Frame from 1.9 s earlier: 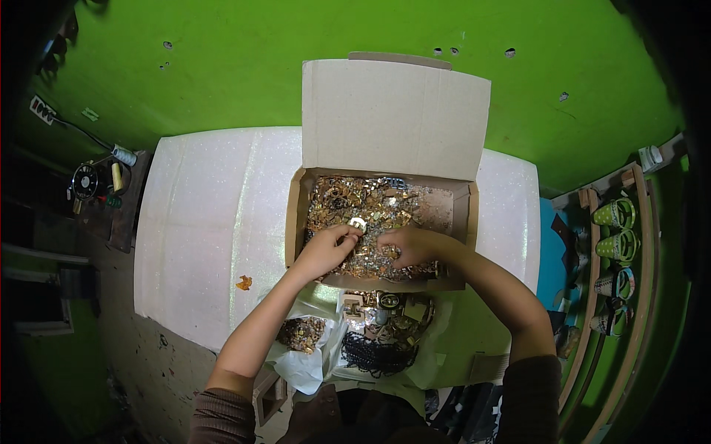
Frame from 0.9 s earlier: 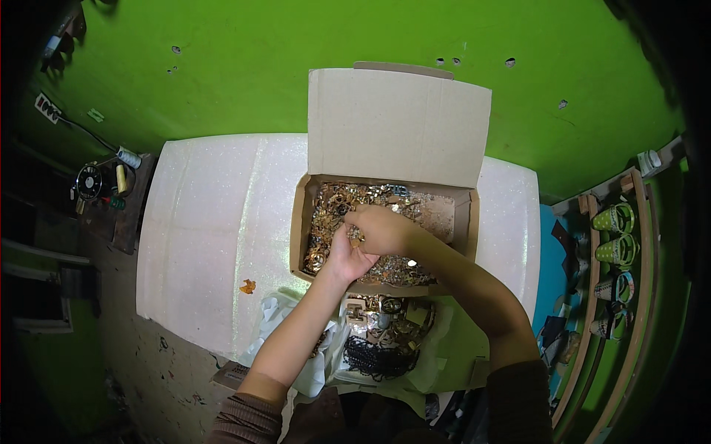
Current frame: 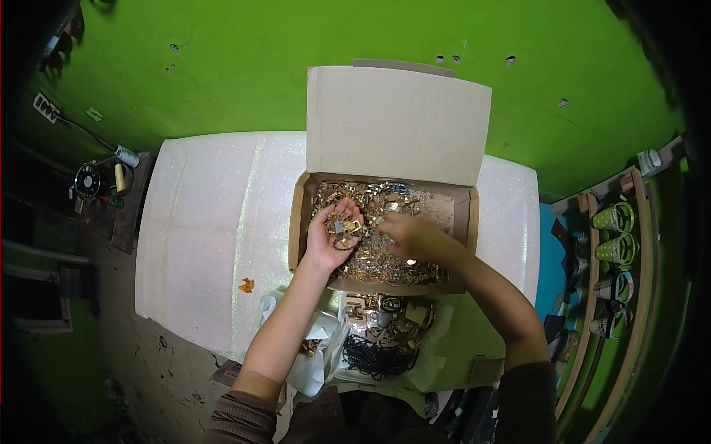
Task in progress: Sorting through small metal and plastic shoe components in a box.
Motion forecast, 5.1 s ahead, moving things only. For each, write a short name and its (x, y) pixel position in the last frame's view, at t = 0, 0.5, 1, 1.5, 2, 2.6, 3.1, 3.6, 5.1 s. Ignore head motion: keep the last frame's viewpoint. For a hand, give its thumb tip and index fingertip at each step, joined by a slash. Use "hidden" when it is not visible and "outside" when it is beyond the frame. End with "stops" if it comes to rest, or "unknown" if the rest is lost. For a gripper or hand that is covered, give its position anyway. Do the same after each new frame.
handful of small gold metal buckles: (344, 229) (346, 234) (345, 235) (345, 235) (348, 238) (350, 237) (355, 247) (343, 289) (278, 329)
left hand: (334, 206)/(345, 199) (335, 211)/(347, 206) (334, 211)/(345, 206) (333, 212)/(345, 207) (337, 214)/(349, 209) (340, 210)/(357, 207) (344, 221)/(356, 221) (325, 264)/(337, 259) (265, 309)/(269, 304)
right hand: (389, 249)/(379, 232) (398, 273)/(379, 257) (395, 271)/(379, 259) (394, 268)/(383, 259) (392, 240)/(393, 233) (354, 225)/(349, 216) (376, 230)/(361, 217) (360, 282)/(346, 264) (294, 347)/(295, 337)

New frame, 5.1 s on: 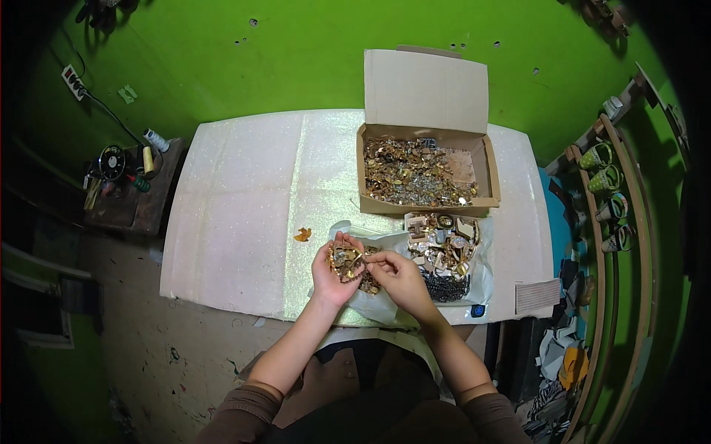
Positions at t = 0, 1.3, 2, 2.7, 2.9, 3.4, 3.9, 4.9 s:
handful of small gold metal buckles: (345, 261) (355, 248) (359, 257) (365, 274) (367, 279) (372, 284) (374, 280) (358, 264)
black beaded strip: (359, 261) (363, 235) (386, 240) (447, 253) (441, 272) (449, 289) hidden hidden
small black chain piece: hidden hidden hidden hidden hidden hidden (402, 289) (416, 256)
square silver buckle: hidden (353, 244) (359, 252) (365, 273) (368, 278) (372, 282) (374, 278) (361, 262)
left hand: (331, 243)/(338, 234) (349, 231)/(360, 227) (352, 239)/(362, 237) (358, 261)/(365, 254) (360, 266)/(366, 260) (364, 269)/(371, 263) (365, 266)/(373, 259) (352, 249)/(362, 244)
right hand: (369, 268)/(367, 260) (378, 209)/(369, 203) (406, 212)/(394, 203) (458, 239)/(449, 234) (452, 260)/(443, 255) (455, 290)/(454, 285) (411, 295)/(410, 285) (425, 255)/(419, 249)

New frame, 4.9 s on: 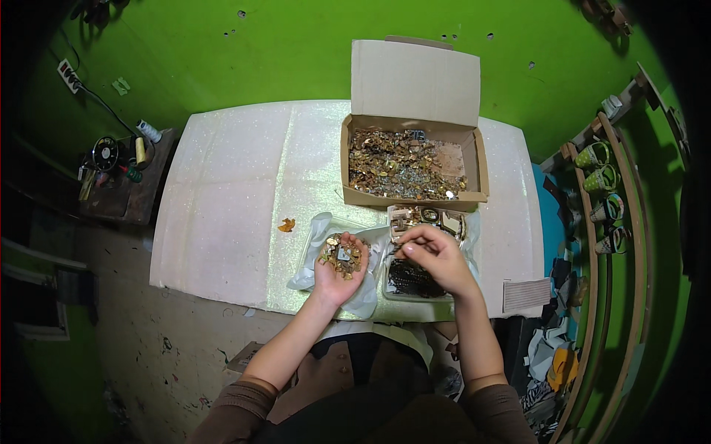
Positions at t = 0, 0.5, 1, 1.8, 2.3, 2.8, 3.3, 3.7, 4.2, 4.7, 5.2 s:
handful of small gold metal buckles: (341, 256) (344, 259) (348, 267) (350, 265) (351, 263) (352, 262) (350, 260) (348, 261) (347, 263) (346, 262) (317, 263)
small black chain piece: (396, 251) (411, 275) hidden hidden hidden hidden hidden hidden hidden hidden hidden
square gold buckle: hidden hidden hidden hidden hidden hidden hidden (361, 252) (368, 253) (379, 251) (377, 264)
square silver buckle: (343, 254) (346, 258) (352, 264) (351, 260) (351, 258) (352, 256) (348, 256) (347, 256) (347, 257) (345, 255) (314, 256)
left hand: (335, 241)/(345, 236) (338, 243)/(348, 239) (344, 244)/(357, 241) (337, 244)/(355, 240) (345, 243)/(355, 242) (348, 242)/(356, 240) (344, 243)/(352, 237) (340, 241)/(351, 234) (335, 243)/(345, 232) (336, 242)/(346, 225) (309, 245)/(322, 228)
right hand: (405, 250)/(399, 243) (414, 282)/(415, 273) (356, 249)/(352, 241) (341, 276)/(334, 265) (387, 237)/(388, 233) (420, 213)/(423, 206) (360, 266)/(367, 261) (361, 260)/(368, 251) (375, 244)/(371, 245) (385, 244)/(381, 245) (383, 265)/(376, 257)

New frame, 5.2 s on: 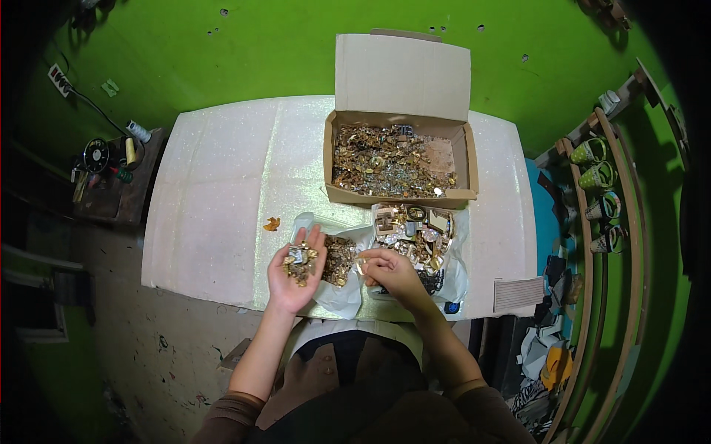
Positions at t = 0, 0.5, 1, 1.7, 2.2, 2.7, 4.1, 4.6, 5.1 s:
handful of small gold metal buckles: (299, 263) (290, 266) (309, 271) (297, 252) (300, 256) (280, 253) (304, 270) (306, 273) (300, 267)
square silver buckle: (297, 256) (289, 259) (313, 261) (316, 253) (319, 246) hidden hidden hidden hidden
left hand: (291, 245)/(303, 228) (280, 250)/(292, 231) (302, 254)/(324, 233) (293, 227)/(306, 226) (295, 235)/(310, 231) (276, 237)/(290, 222) (298, 252)/(315, 238) (303, 252)/(326, 238) (296, 249)/(316, 235)
right hand: (366, 265)/(360, 257) (369, 255)/(362, 248) (319, 270)/(316, 253) (304, 244)/(301, 234) (316, 239)/(312, 233) (347, 259)/(343, 253) (330, 261)/(326, 251) (322, 269)/(323, 257) (350, 260)/(351, 252)

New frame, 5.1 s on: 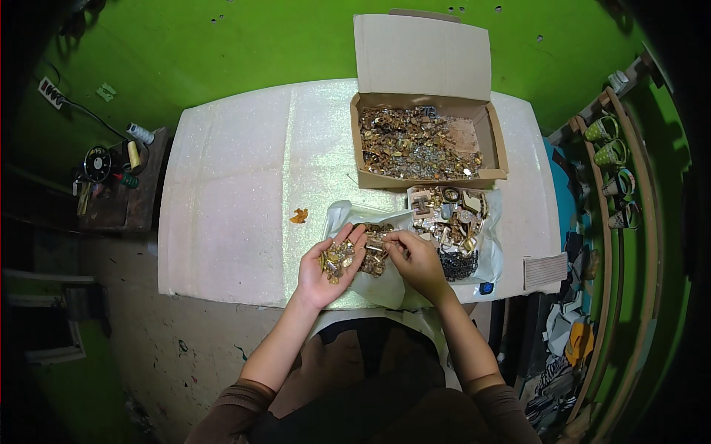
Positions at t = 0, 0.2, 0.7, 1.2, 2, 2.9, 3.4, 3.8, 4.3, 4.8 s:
handful of small gold metal buckles: (337, 260) (337, 260) (343, 255) (345, 256) (346, 268) (343, 255) (344, 253) stops
left hand: (331, 241)/(351, 224) (331, 241)/(351, 224) (337, 237)/(358, 220) (334, 237)/(355, 219) (339, 250)/(360, 238) (339, 238)/(363, 224) (338, 237)/(359, 225) (334, 238)/(354, 226) (334, 238)/(353, 228) (332, 236)/(356, 236)
right hand: (390, 248)/(390, 239) (388, 248)/(387, 239) (348, 273)/(354, 253) (364, 263)/(368, 256) (385, 253)/(385, 250) (357, 271)/(358, 246) (353, 264)/(352, 247) (369, 251)/(368, 242) (374, 248)/(374, 239) (386, 244)/(384, 238)

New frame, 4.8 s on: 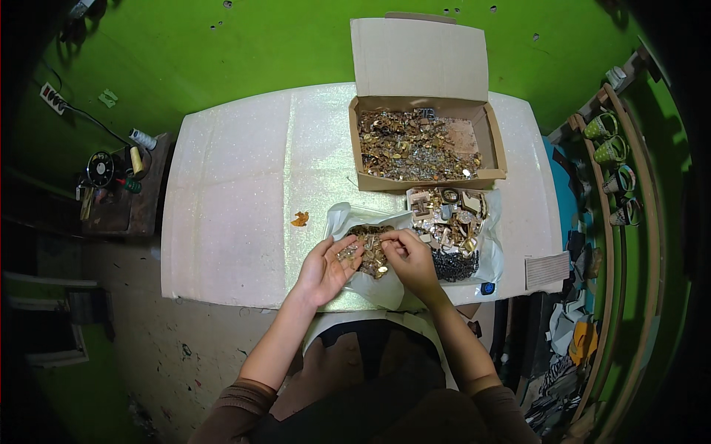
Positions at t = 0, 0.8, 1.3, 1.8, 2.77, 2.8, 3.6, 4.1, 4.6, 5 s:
left hand: (333, 238)/(357, 238) (339, 233)/(352, 225) (358, 266)/(362, 256) (358, 295)/(362, 279) (337, 289)/(335, 280) (334, 280)/(331, 272) (320, 267)/(312, 261) (317, 270)/(310, 270) (355, 267)/(352, 253) (342, 221)/(379, 212)
right hand: (386, 245)/(385, 239) (392, 247)/(390, 240) (374, 269)/(364, 261) (376, 298)/(372, 295) (381, 299)/(388, 298) (382, 294)/(390, 292) (397, 269)/(400, 267) (397, 264)/(400, 263) (386, 269)/(386, 262) (432, 240)/(412, 233)

